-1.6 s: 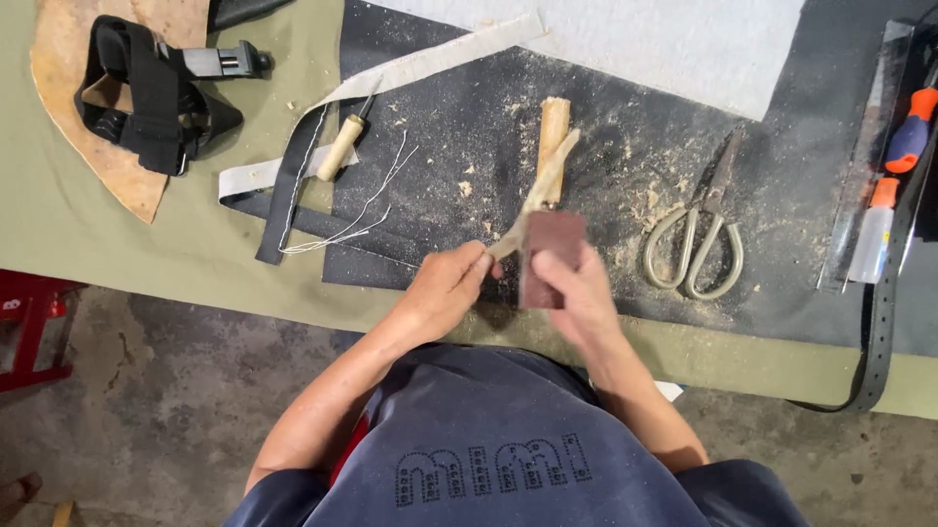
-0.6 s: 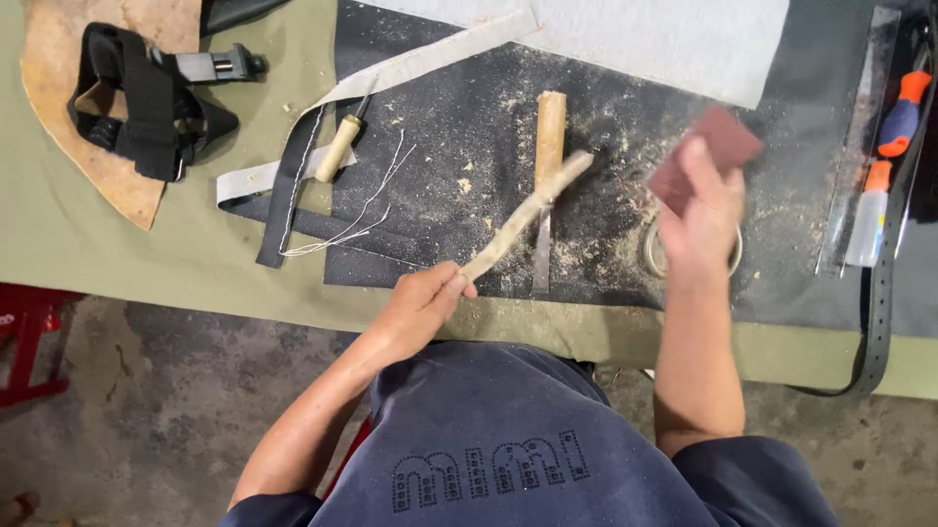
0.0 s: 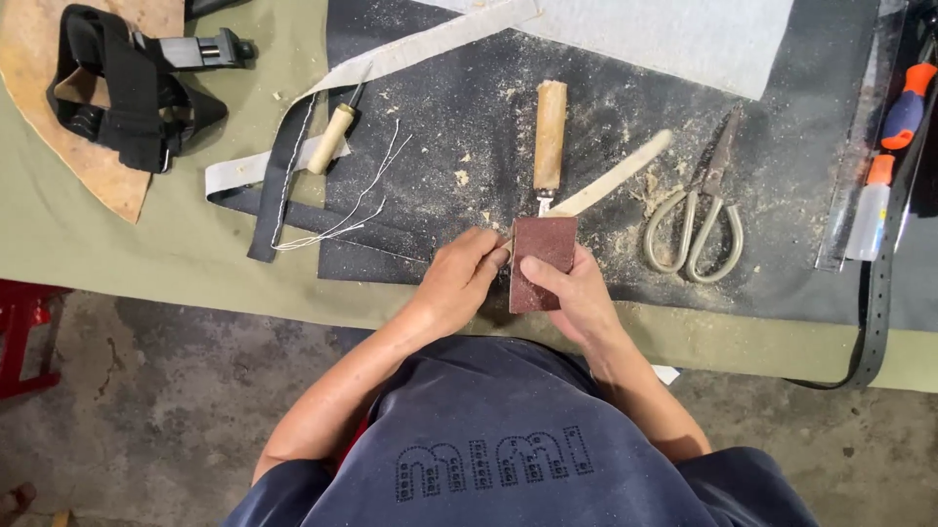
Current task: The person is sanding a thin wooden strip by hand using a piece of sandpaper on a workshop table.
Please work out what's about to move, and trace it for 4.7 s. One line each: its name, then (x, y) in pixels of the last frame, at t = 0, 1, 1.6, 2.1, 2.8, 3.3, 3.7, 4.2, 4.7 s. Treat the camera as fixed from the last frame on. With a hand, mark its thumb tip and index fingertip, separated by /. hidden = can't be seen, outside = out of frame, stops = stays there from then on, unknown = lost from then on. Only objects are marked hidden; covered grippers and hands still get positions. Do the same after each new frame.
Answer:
thin pale wooden strip: (575, 203) (515, 193) (559, 195) (558, 188) (543, 234) (559, 215) (569, 201) (568, 194) (516, 203)
reddish-brown sandpaper: (542, 263) (595, 223) (530, 256) (559, 251) (572, 236) (554, 238) (541, 264) (540, 262) (554, 257)
left hand: (501, 253)/(505, 264) (458, 247)/(468, 265) (489, 255)/(495, 261) (489, 258)/(489, 273) (491, 273)/(488, 295) (498, 264)/(497, 289) (500, 258)/(481, 279) (498, 255)/(486, 274) (509, 254)/(505, 276)
right hand: (515, 267)/(527, 239) (594, 198)/(603, 188) (499, 254)/(513, 229) (529, 262)/(532, 211) (553, 231)/(556, 216) (531, 235)/(535, 227) (523, 265)/(517, 245) (521, 261)/(521, 239) (532, 256)/(534, 237)

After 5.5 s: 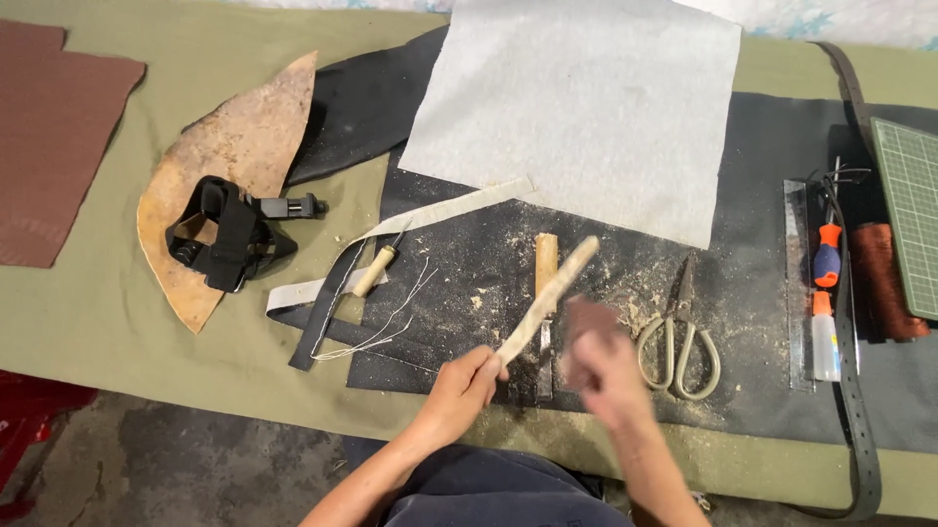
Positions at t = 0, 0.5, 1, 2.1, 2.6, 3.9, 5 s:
thin pale wooden strip: (539, 309) (529, 326) (560, 339) (560, 312) (548, 314) (539, 307) (551, 273)
reddish-brown sandpaper: (589, 343) (617, 327) (612, 313) (522, 373) (551, 363) (642, 301) (577, 273)
left hand: (496, 361)/(503, 384) (488, 372)/(497, 393) (496, 384)/(498, 404) (494, 360)/(499, 377) (490, 365)/(499, 382) (483, 357)/(490, 376) (511, 317)/(521, 334)
right hand: (570, 349)/(568, 311) (597, 320)/(609, 305) (591, 306)/(604, 292) (499, 376)/(508, 350) (520, 364)/(531, 348) (626, 289)/(646, 271) (560, 256)/(582, 259)

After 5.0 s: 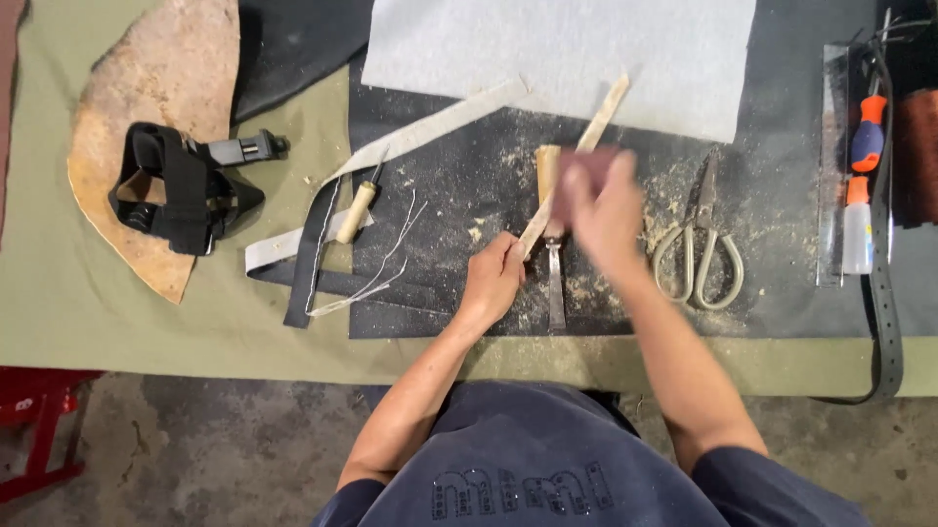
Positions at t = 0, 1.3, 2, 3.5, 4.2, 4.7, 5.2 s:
thin pale wooden strip: (557, 193) (564, 176) (575, 174) (567, 174) (572, 171) (570, 180) (576, 172)
reddish-brown sandpaper: (588, 190) (551, 225) (576, 197) (558, 222) (564, 199) (606, 171) (572, 187)
right hand: (567, 173)/(592, 173) (537, 214)/(559, 212) (552, 181)/(579, 183) (538, 209)/(564, 207) (544, 184)/(566, 180) (593, 150)/(625, 135) (557, 168)/(584, 167)

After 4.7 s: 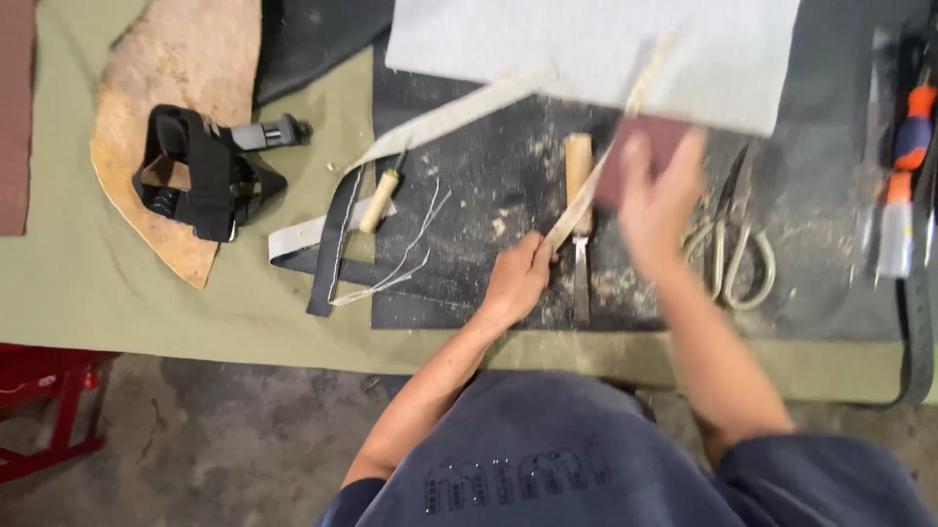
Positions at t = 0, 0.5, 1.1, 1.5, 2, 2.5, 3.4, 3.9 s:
reddish-brown sandpaper: (643, 164) (606, 180) (581, 209) (606, 193) (621, 164) (621, 183) (589, 226) (589, 163)
right hand: (631, 142)/(666, 126) (591, 159)/(619, 159) (572, 198)/(594, 187) (583, 179)/(609, 176) (610, 147)/(632, 142) (602, 168)/(624, 163) (579, 213)/(599, 216) (580, 145)/(623, 132)

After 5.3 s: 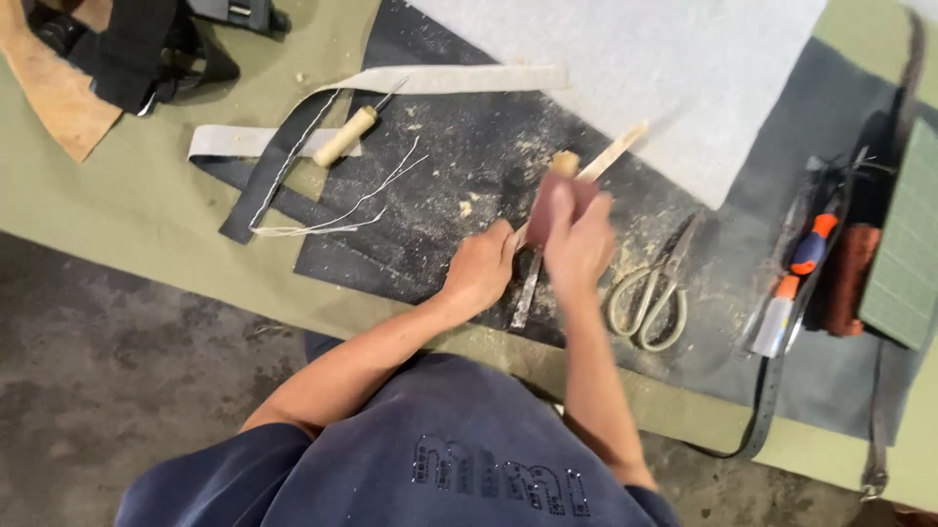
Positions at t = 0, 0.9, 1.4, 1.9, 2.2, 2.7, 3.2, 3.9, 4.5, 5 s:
thin pale wooden strip: (569, 190) (562, 202) (564, 203) (540, 219) (579, 200) (550, 202) (558, 204) (563, 198) (549, 206) (560, 197)
reddish-brown sandpaper: (561, 212) (611, 164) (600, 199) (577, 216) (568, 233) (586, 177) (609, 178) (628, 161) (584, 196) (632, 153)
left hand: (508, 234)/(509, 252) (511, 238)/(512, 256) (508, 237)/(509, 253) (491, 260)/(486, 273) (523, 235)/(519, 252) (514, 229)/(512, 250) stops
right hand: (555, 187)/(574, 205) (611, 144)/(625, 164) (605, 173)/(615, 183) (572, 193)/(586, 208) (568, 212)/(578, 228) (579, 155)/(595, 177) (609, 147)/(624, 168) (628, 134)/(645, 152) (578, 168)/(600, 185) (637, 125)/(649, 141)

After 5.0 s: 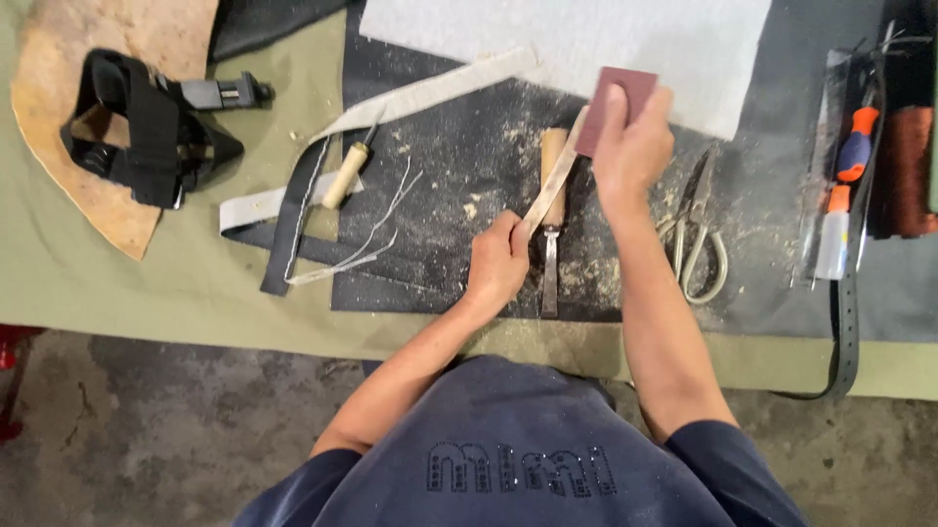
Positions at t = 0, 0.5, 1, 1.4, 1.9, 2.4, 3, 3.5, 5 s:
thin pale wooden strip: (557, 176) (555, 177) (549, 190) (545, 195) (561, 185) (547, 197) (558, 198) (548, 184) (530, 214)
reddish-brown sandpaper: (616, 114) (596, 165) (578, 166) (601, 179) (564, 222) (597, 190) (600, 194) (600, 230) (557, 208)
left hand: (521, 223)/(523, 240) (519, 223)/(520, 242) (519, 226)/(522, 246) (504, 246)/(507, 260) (527, 230)/(527, 250) (514, 236)/(519, 252) (542, 221)/(546, 237) (529, 215)/(536, 232) (511, 236)/(516, 255)
right hand: (613, 86)/(630, 98) (590, 137)/(603, 145) (560, 141)/(589, 153) (591, 155)/(609, 170) (556, 200)/(569, 210) (579, 166)/(603, 183) (600, 169)/(610, 192) (596, 207)/(603, 224) (545, 187)/(567, 199)

